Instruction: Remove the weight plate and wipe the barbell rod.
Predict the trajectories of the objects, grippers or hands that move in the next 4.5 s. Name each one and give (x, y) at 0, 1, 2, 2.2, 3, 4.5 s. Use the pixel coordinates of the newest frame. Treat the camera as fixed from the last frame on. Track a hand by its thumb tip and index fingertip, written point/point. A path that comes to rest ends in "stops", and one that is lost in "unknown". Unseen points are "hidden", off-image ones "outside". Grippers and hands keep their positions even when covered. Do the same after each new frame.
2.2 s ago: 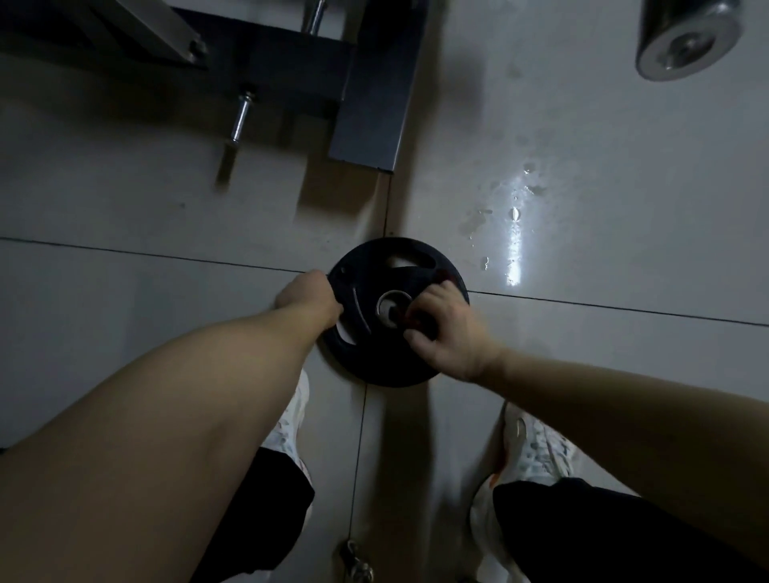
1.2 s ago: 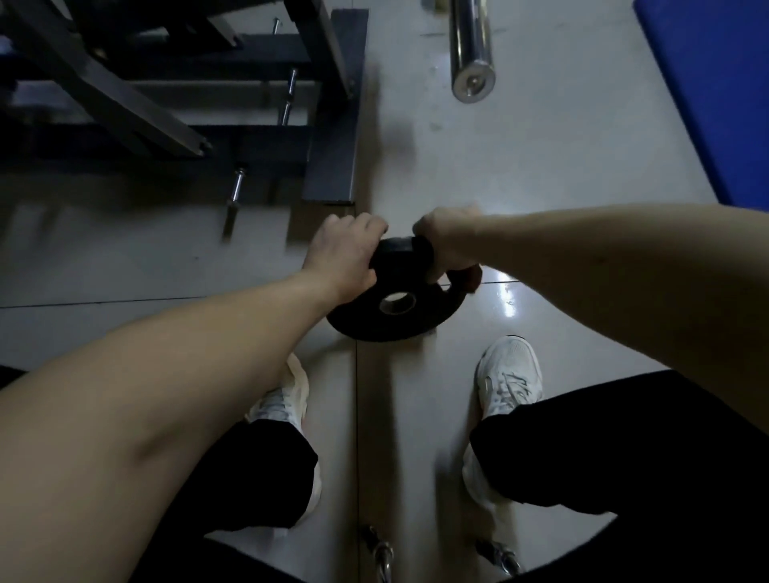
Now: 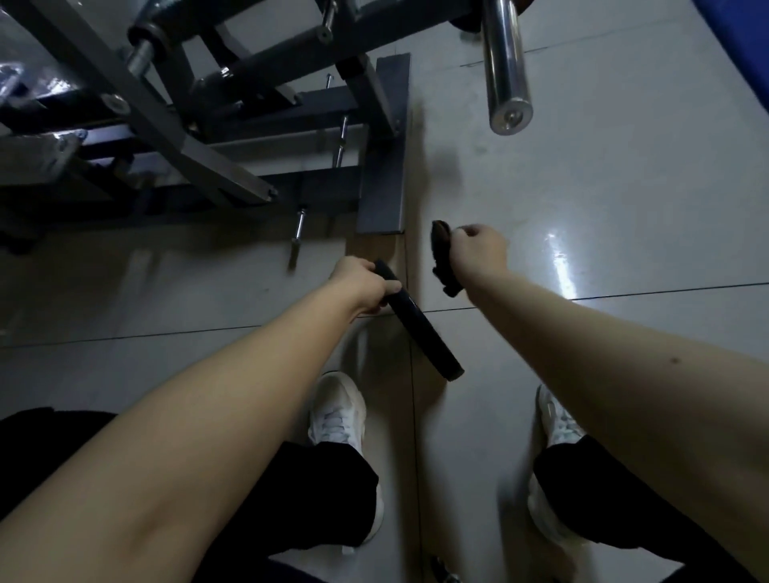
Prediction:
black weight plate: (419, 322) (383, 335) (390, 333) (392, 332) (394, 331) (386, 342)
dark red rag: (445, 257) (375, 272) (358, 319) (353, 349) (401, 325) (371, 265)
left hand: (397, 287)/(374, 266) (341, 324)/(343, 287) (339, 317)/(350, 299) (339, 322)/(343, 303) (359, 313)/(349, 294) (344, 337)/(343, 307)
right hand: (454, 237)/(444, 246) (386, 301)/(379, 268) (371, 327)/(359, 295) (363, 375)/(356, 335) (407, 342)/(402, 320) (377, 277)/(376, 262)

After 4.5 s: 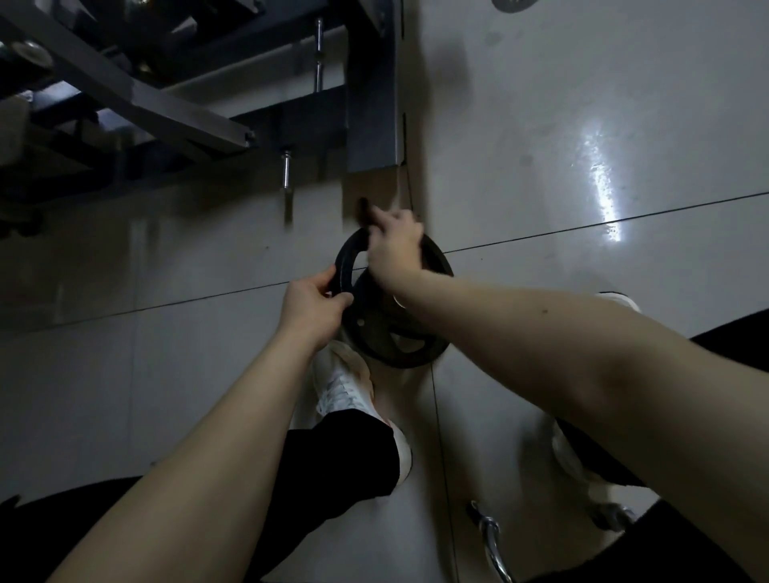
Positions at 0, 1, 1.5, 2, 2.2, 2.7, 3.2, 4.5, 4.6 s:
black weight plate: (394, 301) (425, 282) (440, 279) (444, 281) (451, 273) (515, 47) outside outside outside
dark red rag: (368, 214) hidden hidden hidden hidden outside outside outside outside
left hand: (347, 301)/(343, 267) (393, 264)/(407, 216) (378, 309)/(375, 273) (392, 305)/(384, 281) (398, 297)/(387, 271) (406, 60)/outside outside outside outside
right hand: (376, 228)/(374, 209) (446, 257)/(450, 225) (471, 255)/(478, 230) (477, 251)/(482, 228) (491, 247)/(498, 222) outside outside outside outside

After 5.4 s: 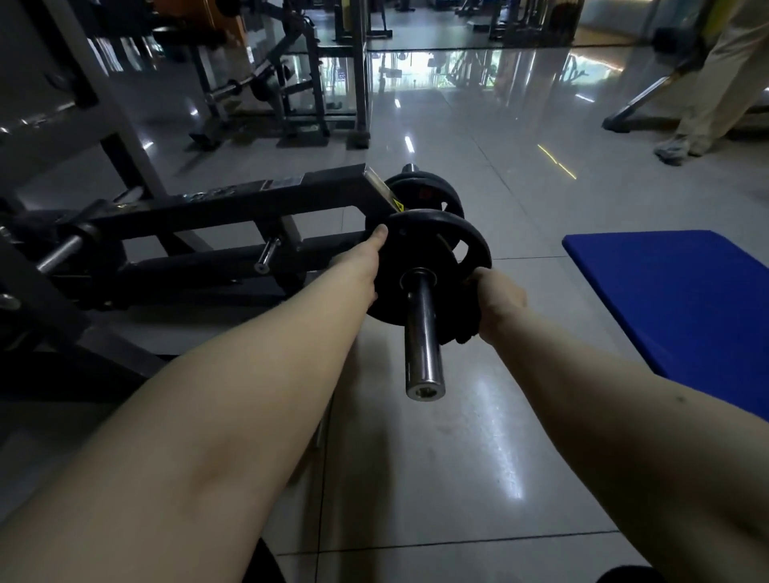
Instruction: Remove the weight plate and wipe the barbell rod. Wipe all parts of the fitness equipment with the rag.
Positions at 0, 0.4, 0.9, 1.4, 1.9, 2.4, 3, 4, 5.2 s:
black weight plate: (424, 270) (422, 259) (419, 253) stops
dark red rag: (463, 313) (463, 303) (405, 304) (272, 418) (223, 385) (200, 356) (310, 165) (273, 165) (321, 158)
left hand: (390, 228)/(378, 254) (392, 214)/(384, 240) (378, 270)/(385, 288) (244, 378)/(236, 371) (191, 345)/(185, 330) (172, 308)/(165, 297) (226, 197)/(223, 189) (226, 193)/(222, 188) (181, 201)/(177, 198)
right hand: (471, 281)/(466, 272) (468, 270)/(466, 273) (389, 235)/(394, 260) (293, 394)/(291, 383) (247, 328)/(240, 331) (196, 311)/(193, 295) (300, 120)/(294, 108) (255, 185)/(256, 179) (287, 183)/(286, 181)

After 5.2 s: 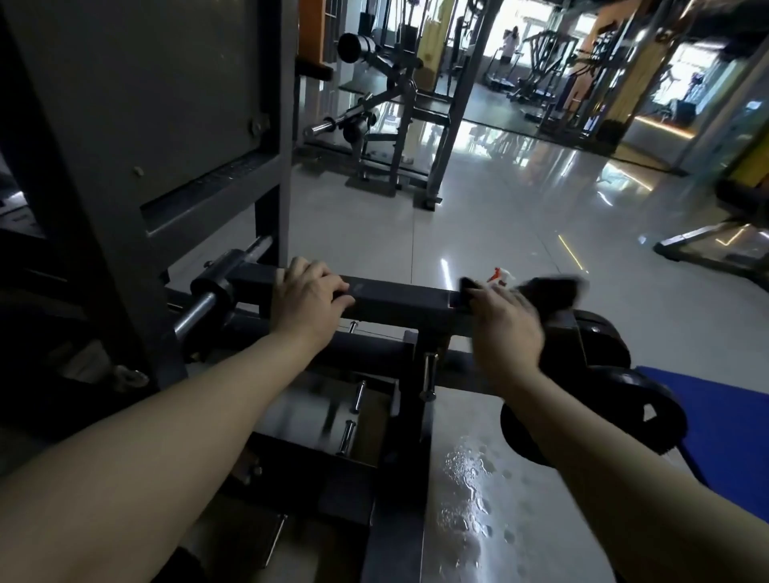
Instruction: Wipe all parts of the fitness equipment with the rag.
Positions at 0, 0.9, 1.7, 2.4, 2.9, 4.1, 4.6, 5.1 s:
dark red rag: (535, 296) (377, 303) (348, 291) (353, 280) (221, 255) (486, 308) (272, 296) (281, 300)
left hand: (352, 292)/(342, 283) (370, 292)/(363, 283) (382, 299)/(375, 283) (351, 287)/(347, 271) (232, 253)/(220, 258) (476, 307)/(481, 294) (270, 291)/(262, 287) (299, 282)/(287, 289)
right hand: (482, 308)/(473, 301) (397, 281)/(387, 270) (414, 337)/(418, 295) (417, 340)/(418, 301) (421, 338)/(419, 294) (508, 331)/(493, 304) (484, 337)/(486, 305) (449, 347)/(464, 298)

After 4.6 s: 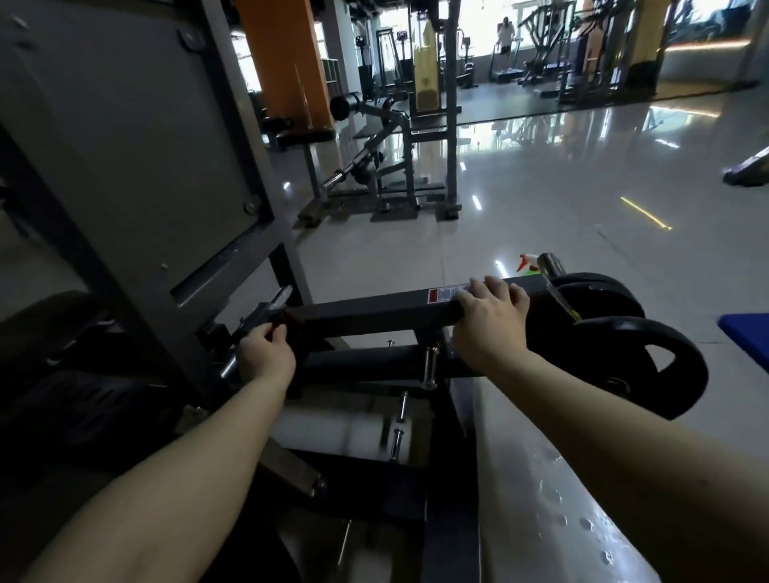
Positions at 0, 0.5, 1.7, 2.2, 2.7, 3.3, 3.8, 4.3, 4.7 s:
dark red rag: (284, 333) (290, 334) (342, 331) (313, 329) (408, 314) (503, 322) (436, 322) (491, 295) (439, 326)
left hand: (280, 329)/(276, 328) (300, 316)/(293, 324) (328, 305)/(319, 319) (296, 307)/(290, 323) (417, 302)/(401, 308) (394, 316)/(399, 304) (378, 313)/(377, 305) (379, 314)/(377, 308) (391, 320)/(389, 311)
right hand: (456, 321)/(456, 294) (435, 339)/(437, 293) (435, 343)/(435, 290) (437, 337)/(432, 288) (463, 331)/(451, 301) (502, 319)/(502, 317) (432, 317)/(441, 314) (493, 272)/(514, 286) (451, 318)/(453, 305)

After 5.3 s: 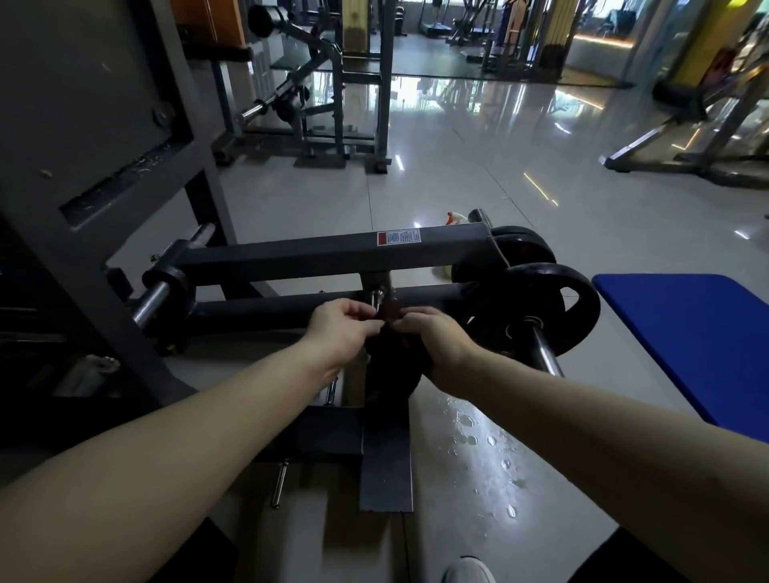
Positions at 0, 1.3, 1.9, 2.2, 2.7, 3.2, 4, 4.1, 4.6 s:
dark red rag: (394, 355) (443, 282) (409, 285) (431, 281) (432, 281) (394, 301) (377, 303) (379, 310) (379, 333)
left hand: (380, 326)/(376, 313) (379, 319)/(375, 302) (380, 320)/(376, 302) (382, 319)/(377, 301) (380, 318)/(376, 299) (382, 320)/(377, 305) (364, 323)/(367, 318) (364, 324)/(366, 321) (375, 312)/(373, 322)
right hand: (386, 329)/(388, 318) (421, 308)/(431, 297) (408, 315)/(409, 293) (428, 304)/(430, 290) (431, 299)/(433, 290) (402, 304)/(389, 282) (373, 290)/(386, 293) (376, 300)/(385, 301) (385, 330)/(373, 318)

